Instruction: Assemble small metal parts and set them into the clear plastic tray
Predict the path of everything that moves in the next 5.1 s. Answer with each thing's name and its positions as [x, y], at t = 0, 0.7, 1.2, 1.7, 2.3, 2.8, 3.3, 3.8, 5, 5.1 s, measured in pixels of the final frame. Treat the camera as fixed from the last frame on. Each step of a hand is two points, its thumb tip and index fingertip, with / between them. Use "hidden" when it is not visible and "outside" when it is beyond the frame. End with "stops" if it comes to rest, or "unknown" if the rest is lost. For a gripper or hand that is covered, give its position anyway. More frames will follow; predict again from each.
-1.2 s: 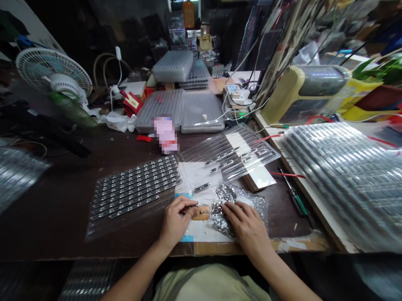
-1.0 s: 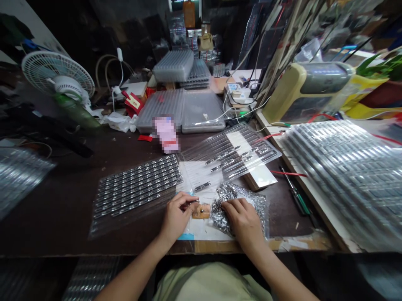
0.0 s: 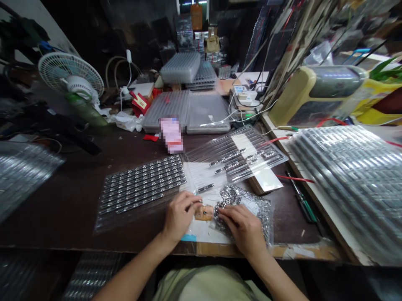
small metal clasp: [202, 191] [199, 191] [185, 198] [186, 208] [199, 212] [200, 213] [194, 206] [191, 205] stops
left hand: [198, 201]/[201, 199] [195, 188]/[195, 186] [186, 194]/[188, 191] [190, 209]/[194, 205] [202, 212]/[204, 210] [205, 213]/[207, 211] [197, 206]/[199, 204] [195, 204]/[197, 203] stops
right hand: [222, 212]/[218, 211] [203, 213]/[200, 211] [203, 212]/[201, 212] [200, 212]/[202, 211] [226, 208]/[225, 209] [228, 207]/[224, 205] [206, 210]/[206, 211] [207, 203]/[206, 204] [212, 210]/[207, 204] [216, 207]/[211, 202]

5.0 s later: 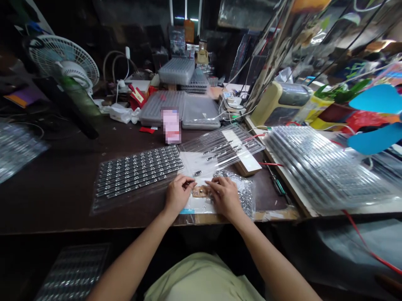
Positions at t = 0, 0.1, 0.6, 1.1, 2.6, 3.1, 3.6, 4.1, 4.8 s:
clear bag of small metal parts: [239, 192] [236, 192] [235, 190] [237, 188] [239, 190] [237, 186] stops
small metal clasp: [191, 182] [191, 182] [191, 182] [207, 190] hidden hidden hidden hidden hidden
small metal clasp: [197, 173] [197, 173] [197, 173] [197, 173] [197, 173] [188, 177] [197, 192] [196, 193] [192, 187]
left hand: [194, 182]/[195, 181] [194, 182]/[195, 181] [194, 182]/[196, 181] [210, 190]/[212, 187] [182, 170]/[183, 170] [192, 174]/[195, 173] [202, 189]/[204, 187] [203, 189]/[205, 188] [198, 183]/[199, 183]
right hand: [209, 187]/[205, 182] [212, 185]/[208, 181] [218, 185]/[217, 188] [223, 183]/[218, 182] [210, 186]/[205, 181] [221, 186]/[218, 186] [229, 184]/[222, 179] [221, 184]/[219, 185] [222, 189]/[215, 183]

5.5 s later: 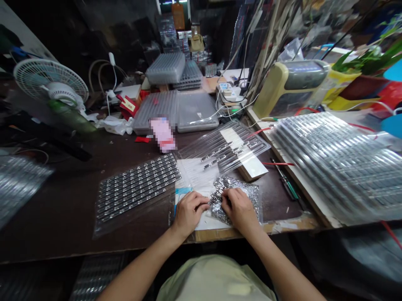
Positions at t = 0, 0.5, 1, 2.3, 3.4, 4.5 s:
left hand: [208, 204]/[210, 201] [183, 185]/[184, 183] [194, 173]/[195, 173] [202, 164]/[195, 155] [185, 199]/[186, 195] [191, 197]/[194, 196]
right hand: [225, 196]/[222, 198] [211, 199]/[208, 200] [200, 202]/[197, 202] [263, 135]/[258, 131] [216, 200]/[214, 199] [201, 202]/[201, 202]

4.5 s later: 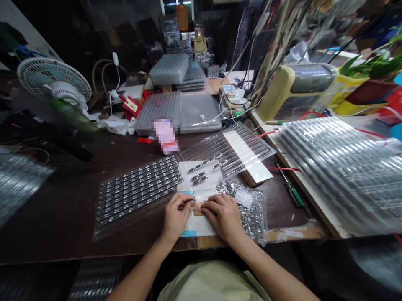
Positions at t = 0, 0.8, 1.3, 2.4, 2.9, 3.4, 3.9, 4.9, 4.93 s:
small metal clasp: [189, 202] [196, 202] [207, 207] hidden hidden hidden hidden hidden hidden
small metal clasp: hidden hidden hidden hidden hidden [189, 201] [199, 209] [192, 202] [191, 203]
left hand: [194, 202]/[196, 200] [199, 201]/[202, 200] [210, 208]/[212, 206] [168, 190]/[168, 190] [192, 168]/[191, 170] [192, 201]/[195, 197] [201, 208]/[206, 205] [195, 202]/[198, 200] [195, 202]/[198, 200]
right hand: [204, 207]/[203, 207] [211, 199]/[209, 201] [217, 198]/[211, 196] [208, 206]/[202, 199] [221, 209]/[217, 208] [224, 204]/[216, 200] [221, 206]/[216, 204] [222, 212]/[210, 205] [223, 213]/[211, 206]

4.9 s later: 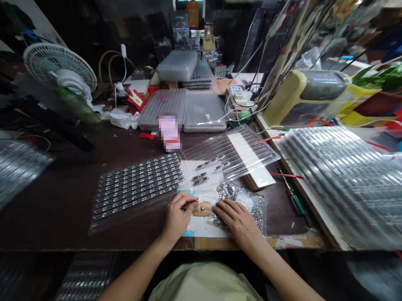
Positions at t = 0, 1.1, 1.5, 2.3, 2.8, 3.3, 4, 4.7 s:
small metal clasp: [192, 202] [208, 210] hidden hidden hidden hidden hidden hidden
small metal clasp: hidden hidden hidden [195, 180] [185, 197] [187, 206] stops
left hand: [196, 202]/[199, 200] [209, 208]/[213, 206] [186, 181]/[186, 181] [199, 181]/[199, 182] [187, 193]/[189, 191] [194, 208]/[194, 204] [197, 211]/[200, 208] [194, 208]/[197, 205]
right hand: [224, 216]/[212, 207] [231, 204]/[222, 199] [210, 206]/[208, 208] [223, 206]/[214, 196] [241, 219]/[238, 207] [227, 229]/[226, 215] [232, 213]/[231, 215] [222, 206]/[221, 203]

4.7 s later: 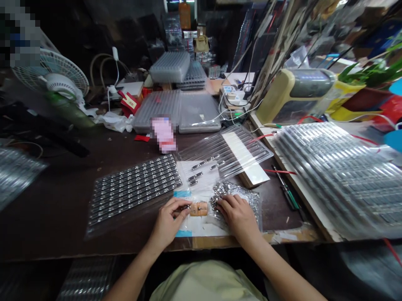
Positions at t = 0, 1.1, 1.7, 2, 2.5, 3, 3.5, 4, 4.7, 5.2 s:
small metal clasp: [186, 207] [196, 209] [187, 202] [201, 208] [202, 209] hidden hidden hidden hidden hidden
small metal clasp: [193, 182] [193, 182] [193, 182] [193, 182] [193, 182] [193, 182] [193, 182] [192, 182] [179, 205] [198, 209]
left hand: [190, 208]/[192, 204] [198, 208]/[201, 206] [191, 201]/[194, 200] [204, 206]/[206, 203] [206, 209]/[209, 207] [166, 196]/[170, 194] [171, 189]/[173, 186] [188, 182]/[190, 182] [185, 206]/[186, 201] [198, 209]/[203, 204]
right hand: [217, 204]/[216, 201] [220, 202]/[216, 201] [208, 205]/[203, 198] [217, 205]/[214, 203] [220, 203]/[218, 204] [203, 208]/[203, 209] [201, 207]/[197, 203] [214, 205]/[213, 204] [203, 206]/[205, 208] [210, 203]/[210, 204]

